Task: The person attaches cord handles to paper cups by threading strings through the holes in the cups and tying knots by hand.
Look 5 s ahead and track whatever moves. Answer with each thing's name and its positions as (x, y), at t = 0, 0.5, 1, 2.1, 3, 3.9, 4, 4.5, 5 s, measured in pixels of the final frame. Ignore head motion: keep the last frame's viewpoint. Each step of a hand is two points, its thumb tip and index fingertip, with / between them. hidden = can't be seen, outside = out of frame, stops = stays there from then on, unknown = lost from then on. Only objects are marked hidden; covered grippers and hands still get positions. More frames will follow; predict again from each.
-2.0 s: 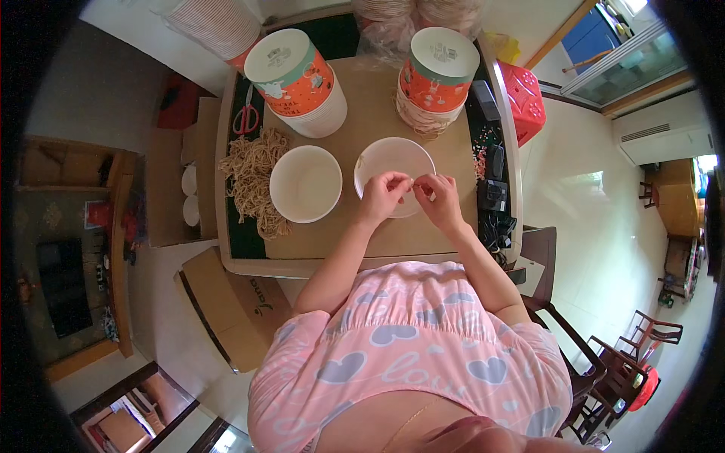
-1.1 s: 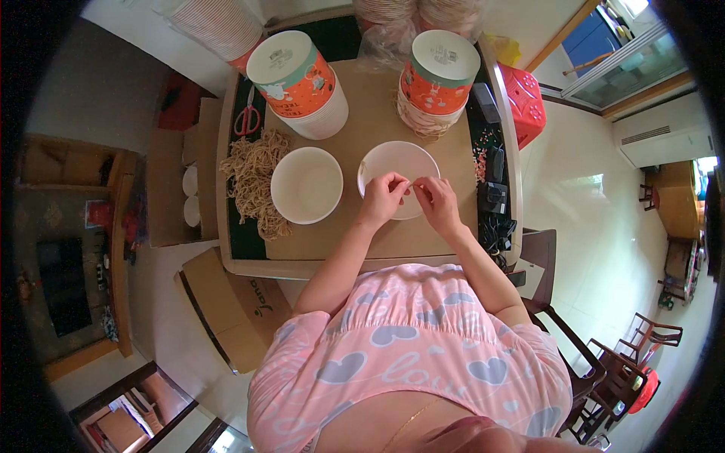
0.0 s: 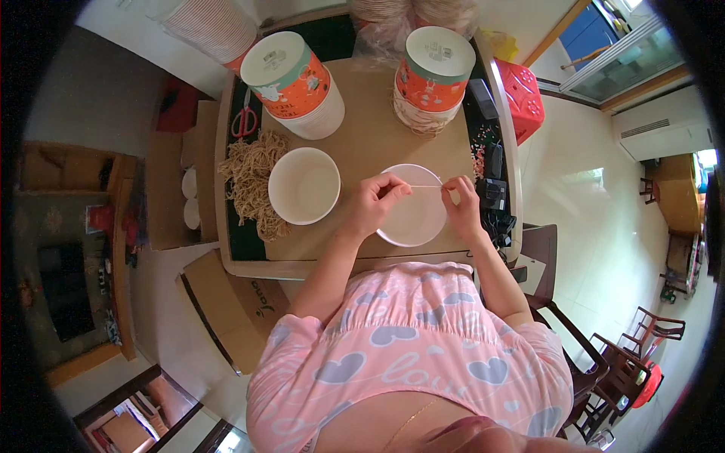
orange printed paper cup: (410, 205) (401, 188) (417, 208) (443, 44) (434, 67) stops
orange printed paper cup: (304, 186) (304, 186) (304, 186) (304, 186) (299, 182) (354, 174) stops
tan cord handle: (425, 186) (424, 187) (408, 167) hidden hidden hidden hidden hidden hidden
left hand: (405, 189)/(407, 194) (413, 192)/(415, 193) (376, 189)/(373, 190) (406, 60)/(418, 20) (342, 141)/(339, 112) (322, 327)/(330, 327) (318, 335)/(330, 333) (319, 335)/(327, 328) (295, 228)/(294, 227)
right hand: (446, 192)/(448, 189) (432, 181)/(433, 174) (439, 158)/(439, 160) (473, 53)/(474, 32) (432, 50)/(428, 34) (424, 209)/(420, 201) (416, 234)/(413, 220) (429, 200)/(435, 179) (432, 195)/(432, 181)

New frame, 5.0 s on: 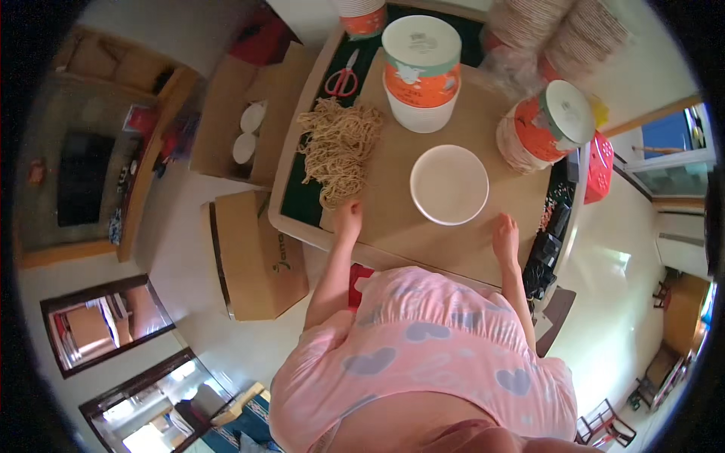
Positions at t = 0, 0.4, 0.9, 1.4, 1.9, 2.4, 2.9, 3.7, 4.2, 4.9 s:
orange printed paper cup: (449, 185) (449, 185) (449, 185) (449, 185) (449, 185) (458, 183) (451, 201) (460, 178) (458, 178) (445, 189)
tan cord handle: hidden hidden (296, 179) (436, 230) (467, 244) (476, 206) (468, 208) (470, 262) (470, 260) (459, 219)
left hand: (358, 205)/(356, 204) (372, 188)/(369, 186) (262, 172)/(260, 171) (425, 237)/(425, 222) (438, 230)/(436, 215) (448, 190)/(453, 181) (451, 203)/(457, 192) (457, 203)/(463, 192) (460, 204)/(468, 197) (459, 203)/(460, 204)
right hand: (496, 226)/(501, 213) (490, 233)/(490, 226) (504, 232)/(501, 224) (431, 247)/(430, 223) (473, 249)/(474, 248) (477, 213)/(481, 209) (470, 209)/(475, 204) (469, 209)/(475, 208) (471, 209)/(476, 207) (465, 236)/(469, 227)

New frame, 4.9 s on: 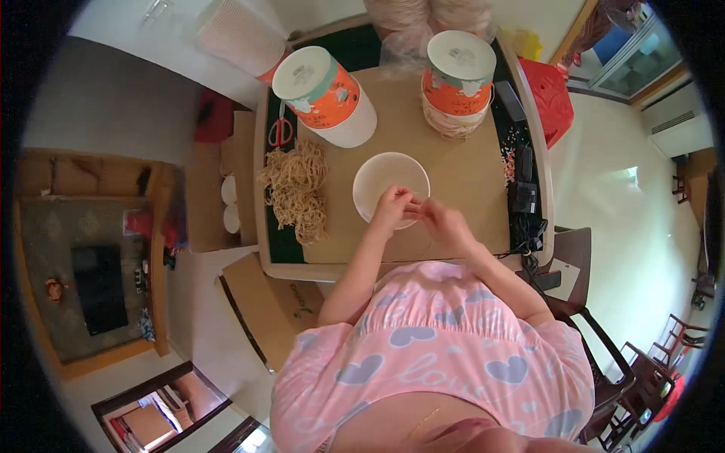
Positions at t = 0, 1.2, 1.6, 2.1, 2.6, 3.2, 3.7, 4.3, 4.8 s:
orange printed paper cup: (391, 186) (387, 187) (386, 185) (389, 187) (376, 187) (392, 196) stops
tan cord handle: (415, 207) (423, 190) (417, 190) (418, 196) (408, 188) (422, 202) (430, 209) (427, 205) (426, 211)
left hand: (410, 193)/(412, 193) (424, 191)/(425, 193) (415, 188)/(416, 184) (420, 200)/(418, 194) (405, 186)/(403, 185) (423, 208)/(422, 202) (430, 217)/(426, 213) (424, 210)/(422, 210) (421, 215)/(419, 214)
right hand: (424, 220)/(425, 211) (429, 182)/(428, 178) (422, 194)/(425, 192) (426, 198)/(426, 196) (412, 189)/(416, 186) (424, 202)/(425, 202) (430, 202)/(432, 203) (431, 212)/(422, 196) (436, 202)/(443, 203)

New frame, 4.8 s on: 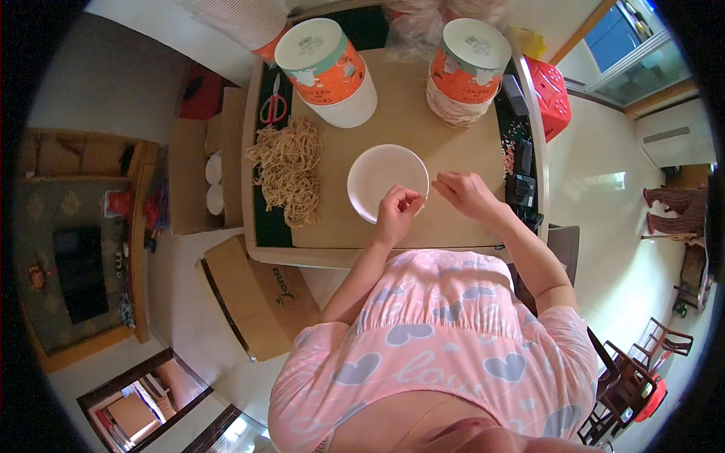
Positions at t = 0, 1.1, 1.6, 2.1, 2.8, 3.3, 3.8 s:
tan cord handle: (426, 198) (423, 187) (423, 190) (419, 195) (416, 187) stops
left hand: (420, 201)/(418, 201) (418, 193)/(417, 192) (420, 192)/(419, 192) (409, 211)/(408, 201) (409, 185)/(412, 188) stops
right hand: (438, 189)/(445, 190) (446, 177)/(445, 170) (434, 190)/(435, 184) (422, 175)/(424, 170) (423, 189)/(425, 185) stops

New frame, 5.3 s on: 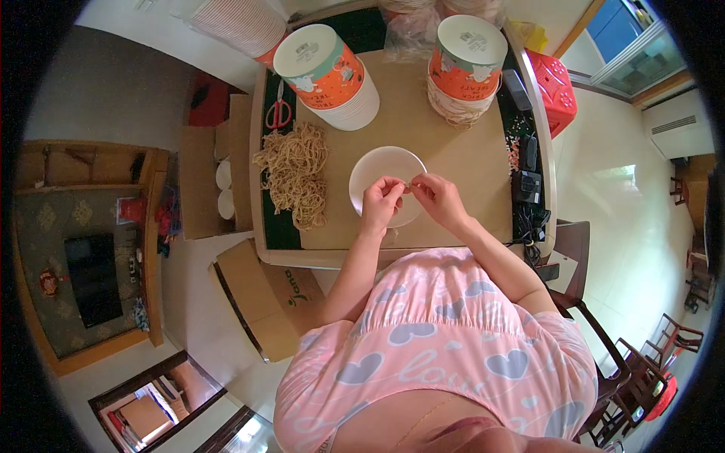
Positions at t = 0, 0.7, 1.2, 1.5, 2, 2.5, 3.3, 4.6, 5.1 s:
orange printed paper cup: (387, 181) (387, 181) (389, 184) (389, 184) (390, 192) (394, 188) (403, 193) (421, 163) (397, 153)
tan cord handle: (408, 187) (407, 186) (411, 184) (407, 182) (411, 182) (419, 192) (404, 166) (507, 176) (512, 189)
left hand: (401, 184)/(402, 184) (402, 181)/(405, 182) (404, 181)/(407, 184) (401, 179)/(401, 182) (407, 181)/(408, 185) (409, 199)/(407, 209) (367, 169)/(376, 171) (442, 208)/(443, 201) (404, 192)/(401, 191)
right hand: (416, 190)/(415, 186) (415, 189)/(415, 186) (416, 189)/(416, 184) (416, 186)/(416, 184) (419, 187)/(419, 184) (431, 191)/(432, 188) (432, 178)/(439, 171) (512, 173)/(511, 167) (536, 172)/(539, 161)

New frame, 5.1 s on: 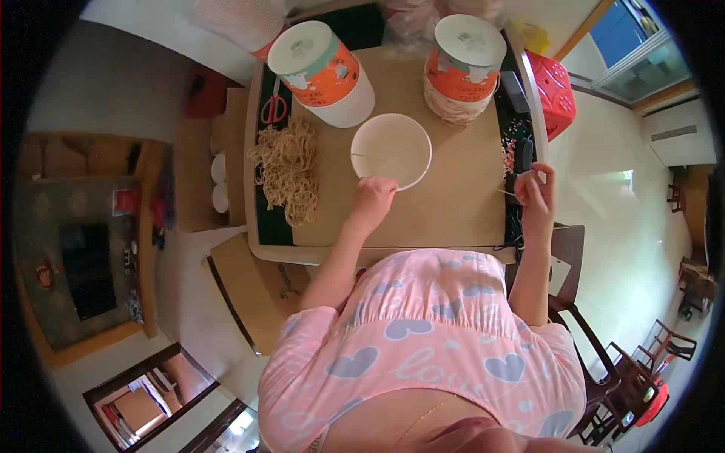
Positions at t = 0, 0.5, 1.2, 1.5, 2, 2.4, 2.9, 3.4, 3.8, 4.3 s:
orange printed paper cup: (391, 152) (379, 160) (397, 168) (401, 166) (403, 166) (398, 163) (396, 164) (399, 164) (392, 173) (392, 171)
tan cord handle: (505, 193) (441, 196) (419, 180) (420, 181) (420, 181) (422, 181) (412, 187) (419, 185) (425, 191) (420, 180)
left hand: (396, 192)/(394, 191) (411, 180)/(407, 174) (404, 187)/(406, 173) (411, 187)/(412, 172) (414, 183)/(416, 176) (411, 184)/(415, 173) (410, 189)/(417, 173) (414, 187)/(421, 175) (422, 192)/(423, 190) (415, 182)/(415, 181)
right hand: (530, 176)/(533, 166) (471, 185)/(472, 182) (419, 178)/(420, 173) (427, 183)/(426, 182) (424, 182)/(424, 179) (424, 183)/(429, 171) (424, 187)/(431, 174) (426, 188)/(434, 174) (428, 193)/(435, 184) (427, 184)/(427, 178)

